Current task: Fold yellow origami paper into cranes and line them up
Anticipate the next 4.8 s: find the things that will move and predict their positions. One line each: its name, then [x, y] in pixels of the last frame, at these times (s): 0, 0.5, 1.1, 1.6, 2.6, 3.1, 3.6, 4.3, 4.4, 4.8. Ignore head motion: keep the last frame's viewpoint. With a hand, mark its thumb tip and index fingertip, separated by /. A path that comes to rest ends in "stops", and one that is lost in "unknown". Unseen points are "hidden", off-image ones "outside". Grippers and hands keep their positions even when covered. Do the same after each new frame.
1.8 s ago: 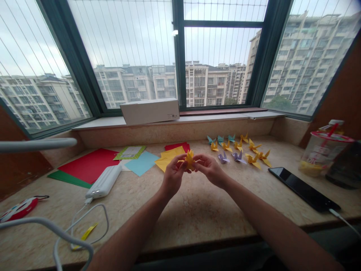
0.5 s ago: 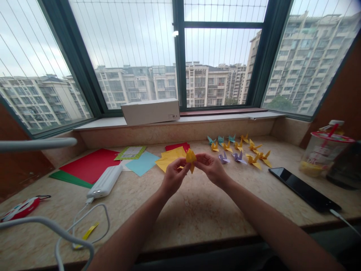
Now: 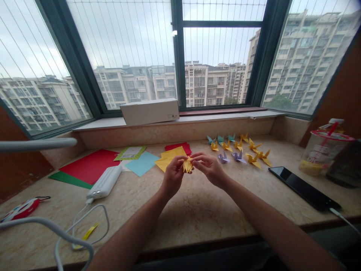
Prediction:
yellow origami crane: [188, 165] [189, 163] [192, 163] [189, 161] [142, 92] [156, 102] [160, 124] [183, 163] [183, 164] [189, 159]
left hand: [189, 164]/[188, 160] [188, 163]/[187, 159] [190, 166]/[191, 161] [188, 163]/[184, 159] [140, 87]/[138, 88] [156, 99]/[153, 100] [160, 120]/[155, 120] [183, 157]/[179, 147] [183, 157]/[181, 149] [188, 162]/[190, 168]
right hand: [194, 163]/[190, 163] [195, 164]/[190, 160] [195, 162]/[194, 162] [194, 162]/[199, 158] unknown

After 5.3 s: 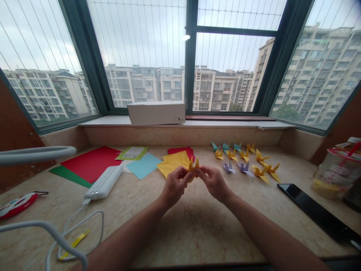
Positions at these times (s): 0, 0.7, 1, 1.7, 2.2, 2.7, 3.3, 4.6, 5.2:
left hand: [193, 173]/[190, 179] [195, 172]/[197, 175] [197, 175]/[197, 177] [195, 173]/[194, 174] [192, 168]/[193, 174] [194, 170]/[195, 174] [197, 174]/[192, 178] [200, 176]/[199, 173] [195, 172]/[197, 176]
right hand: [195, 170]/[192, 174] [201, 164]/[196, 169] [200, 165]/[196, 169] [196, 170]/[192, 172] [198, 167]/[191, 171] [195, 170]/[192, 172] [195, 170]/[193, 172] [200, 165]/[196, 164] [197, 169]/[196, 164]

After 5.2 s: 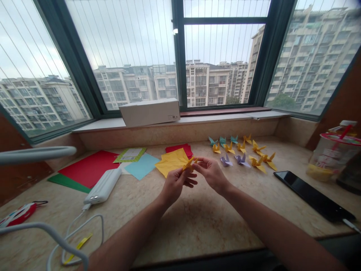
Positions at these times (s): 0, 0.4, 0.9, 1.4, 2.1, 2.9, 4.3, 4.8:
yellow origami crane: [189, 164] [188, 168] [186, 163] [188, 166] [189, 172] [190, 173] stops
left hand: [190, 169]/[194, 172] [184, 166]/[193, 181] [185, 166]/[183, 159] [192, 173]/[190, 168] [193, 173]/[190, 173] [194, 175]/[193, 177] [192, 172]/[192, 170] [192, 173]/[193, 171]
right hand: [193, 165]/[191, 161] [194, 164]/[193, 164] [197, 163]/[193, 157] [196, 164]/[194, 158] [196, 167]/[196, 166] [197, 170]/[191, 164] [196, 172]/[194, 172] [195, 172]/[193, 172]

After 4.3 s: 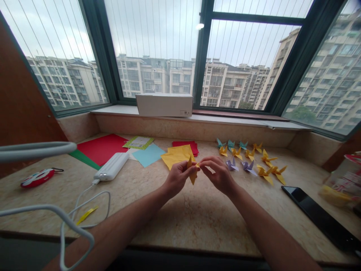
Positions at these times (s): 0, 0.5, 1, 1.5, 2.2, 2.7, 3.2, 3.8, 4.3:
left hand: [198, 168]/[198, 166] [198, 169]/[198, 168] [200, 170]/[199, 172] [200, 169]/[198, 176] [196, 166]/[195, 172] [193, 164]/[196, 165] [193, 166]/[198, 164] [193, 167]/[196, 165] [194, 166]/[197, 167]

